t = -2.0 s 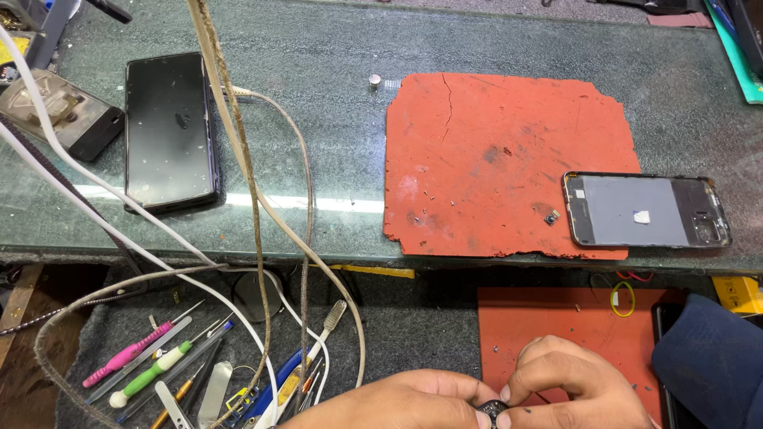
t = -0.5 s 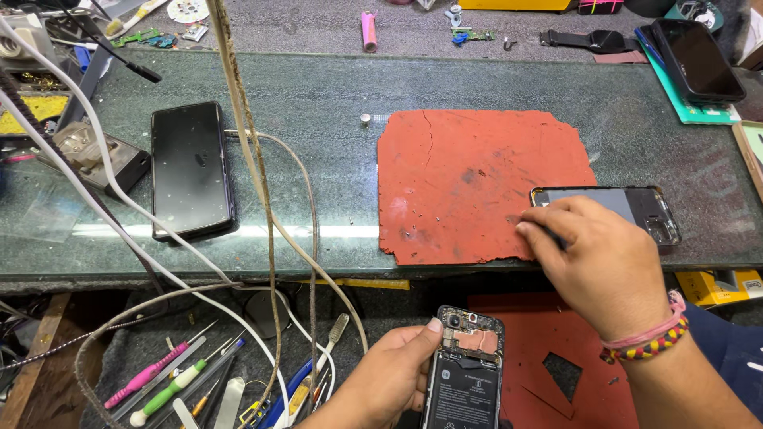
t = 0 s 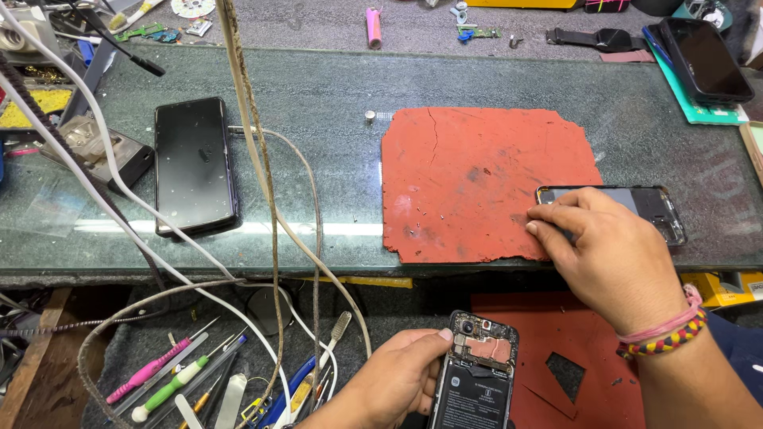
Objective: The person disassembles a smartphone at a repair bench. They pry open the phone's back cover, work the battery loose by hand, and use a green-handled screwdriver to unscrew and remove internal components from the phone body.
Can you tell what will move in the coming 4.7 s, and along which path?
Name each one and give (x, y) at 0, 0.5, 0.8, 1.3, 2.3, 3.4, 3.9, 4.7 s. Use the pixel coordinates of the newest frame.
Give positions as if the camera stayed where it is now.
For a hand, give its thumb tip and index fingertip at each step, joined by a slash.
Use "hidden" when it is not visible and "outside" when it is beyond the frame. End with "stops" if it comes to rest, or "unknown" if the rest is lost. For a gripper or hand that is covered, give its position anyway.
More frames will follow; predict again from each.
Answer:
opened smartphone body with exposed circuit board: (476, 379) (476, 379) (460, 376) (462, 377) (475, 369) (475, 373) (483, 370) (484, 368)
black phone battery: (472, 399) (471, 401) (461, 396) (463, 394) (475, 390) (477, 393) (482, 388) (482, 387)
left hand: (444, 337)/(464, 353) (449, 343)/(462, 365) (446, 339)/(459, 359) (449, 341)/(465, 360) (455, 350)/(479, 351) (462, 350)/(484, 358) (466, 352)/(492, 349) (458, 349)/(482, 339)
right hand: (535, 228)/(535, 217) (504, 317)/(500, 296) (468, 357)/(470, 339) (472, 353)/(469, 332) (475, 349)/(471, 331) (477, 348)/(480, 335) (490, 350)/(499, 329) (496, 357)/(497, 307)

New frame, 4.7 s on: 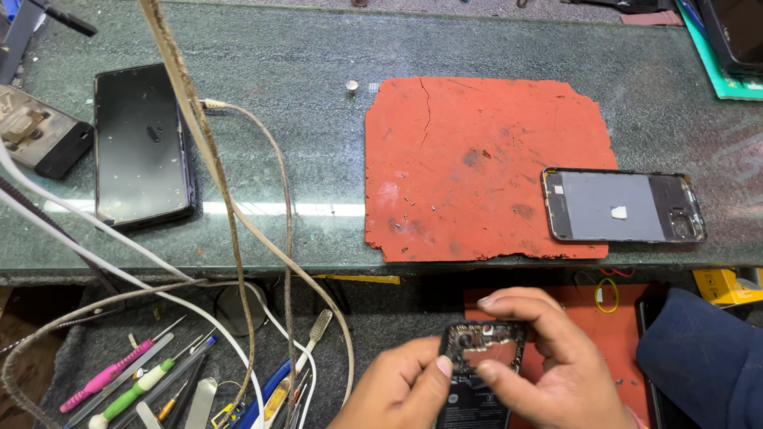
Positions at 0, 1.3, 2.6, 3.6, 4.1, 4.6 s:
opened smartphone body with exposed circuit board: (477, 384) (479, 358) (479, 366) (474, 371) (473, 377) (472, 382)
left hand: (448, 361)/(476, 348) (455, 373)/(481, 358) (453, 382)/(471, 365) (449, 385)/(469, 352) (453, 386)/(474, 363) (451, 392)/(469, 376)
right hand: (491, 370)/(493, 314) (468, 367)/(479, 357) (473, 384)/(485, 362) (474, 389)/(488, 366) (473, 391)/(488, 375) (474, 399)/(493, 380)

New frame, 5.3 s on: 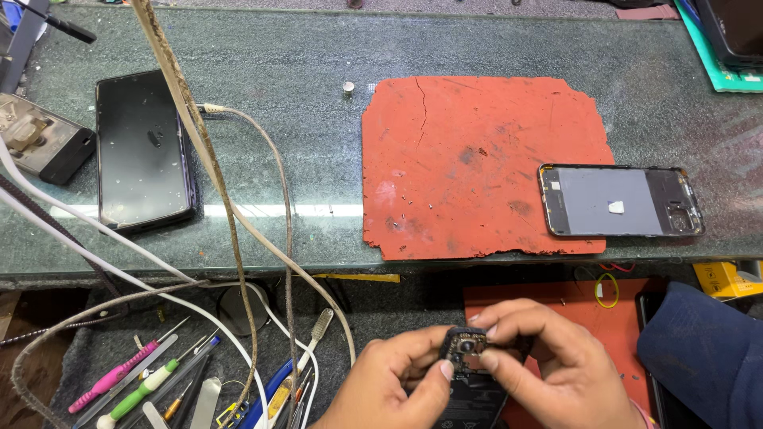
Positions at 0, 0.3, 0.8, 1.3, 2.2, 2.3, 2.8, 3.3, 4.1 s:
opened smartphone body with exposed circuit board: (470, 381) (470, 377) (466, 382) (473, 383) (466, 386) (466, 386) (463, 375) (458, 367) (458, 363)
left hand: (447, 372)/(470, 338) (440, 352)/(466, 328) (445, 353)/(461, 335) (437, 348)/(463, 336) (439, 371)/(452, 353) (440, 370)/(453, 352) (455, 371)/(458, 329) (445, 357)/(448, 312) (443, 353)/(449, 306)
right hand: (490, 363)/(495, 339) (502, 338)/(490, 313) (500, 345)/(480, 320) (507, 347)/(491, 322) (500, 368)/(489, 335) (501, 366)/(488, 334) (503, 338)/(482, 317) (486, 356)/(464, 326) (485, 364)/(459, 331)

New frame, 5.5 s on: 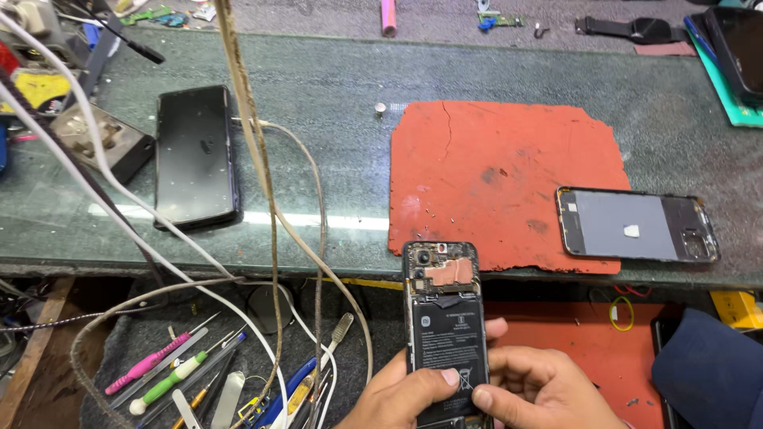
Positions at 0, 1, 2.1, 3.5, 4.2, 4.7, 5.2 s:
opened smartphone body with exposed circuit board: (446, 334) (463, 333) (446, 337) (461, 322) (461, 324) stops
black phone battery: (448, 350) (467, 356) (451, 360) (463, 338) (464, 341) (463, 339) (467, 347)
black smartphone with charging cable: (197, 156) (197, 156) (208, 124) (197, 155) stops
left hand: (445, 376)/(480, 328) (344, 310)/(359, 255) (246, 117)/(168, 79) (466, 381)/(465, 321) (469, 388)/(468, 320) (472, 385)/(469, 322) (471, 393)/(468, 327)
right hand: (480, 397)/(465, 373) (496, 398)/(476, 370) (491, 400)/(466, 373) (499, 386)/(481, 350) (494, 384)/(475, 350) (493, 385)/(470, 346) outside/(624, 405)

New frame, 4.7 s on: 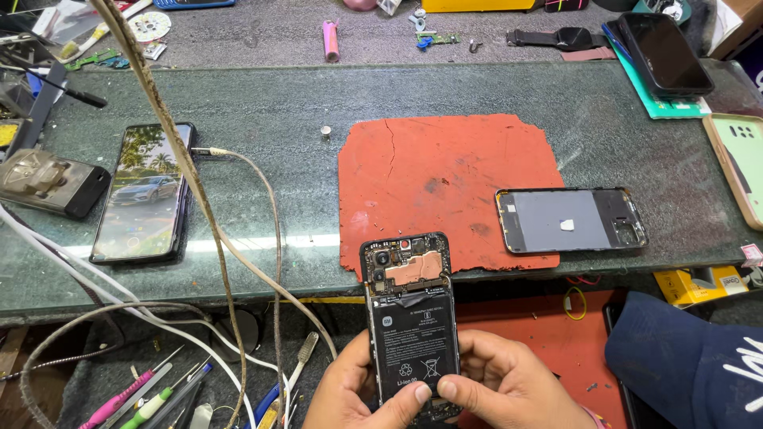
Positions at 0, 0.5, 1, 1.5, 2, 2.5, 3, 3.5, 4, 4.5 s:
opened smartphone body with exposed circuit board: (412, 330) (414, 335) (413, 334) (414, 337) (412, 335) (411, 335) (410, 333) (413, 335) (425, 348) (424, 367)
black phone battery: (415, 344) (417, 352) (417, 349) (418, 353) (416, 352) (414, 353) (413, 350) (414, 351) (427, 366) (426, 391)
black smartphone in a dark case: (614, 324) (614, 324) (642, 388) (639, 382) (638, 385) (705, 286) (651, 152) (571, 99) (573, 114) (573, 114)
left hand: (423, 388)/(419, 327) (421, 397)/(419, 332) (422, 397)/(419, 334) (422, 403)/(420, 337) (421, 400)/(419, 339) (421, 397)/(419, 336) (418, 393)/(419, 333) (413, 391)/(419, 336) (424, 401)/(431, 343) (433, 405)/(438, 341)
right hand: (445, 386)/(425, 351) outside/(587, 391) (633, 411)/(662, 376) (618, 419)/(665, 377) outside/(651, 364) (681, 336)/outside (625, 200)/(694, 109) (531, 126)/(591, 38) (552, 242)/(556, 218) (475, 355)/(476, 336)

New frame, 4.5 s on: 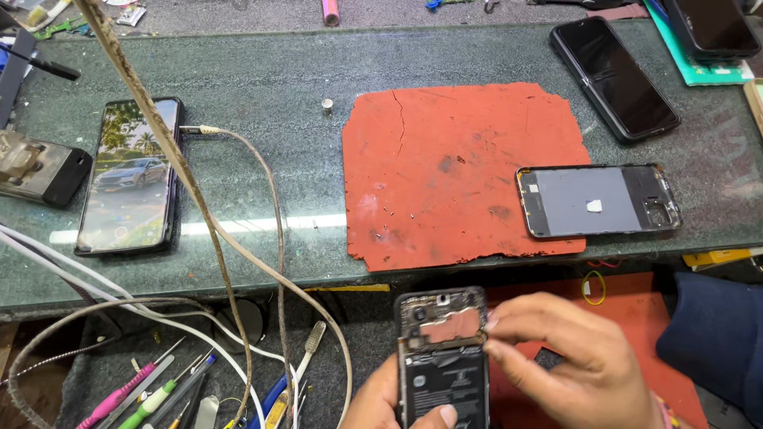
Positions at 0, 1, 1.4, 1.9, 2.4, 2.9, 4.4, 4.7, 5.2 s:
black phone battery: (445, 389) (447, 401) (450, 399) (449, 394) (450, 398) (449, 404) (474, 404) (462, 408) (462, 413)
left hand: (453, 404)/(455, 334) (468, 419)/(457, 336) (464, 413)/(451, 334) (454, 412)/(451, 339) (459, 413)/(450, 343) (464, 428)/(455, 339) (439, 378)/(438, 350) (434, 390)/(451, 359) (441, 425)/(439, 428)
right hand: (498, 352)/(500, 332) (470, 396)/(466, 367) (473, 397)/(465, 371) (486, 379)/(489, 363) (481, 376)/(477, 351) (479, 388)/(486, 364) (510, 394)/(517, 380) (501, 410)/(507, 401) (504, 427)/(499, 417)

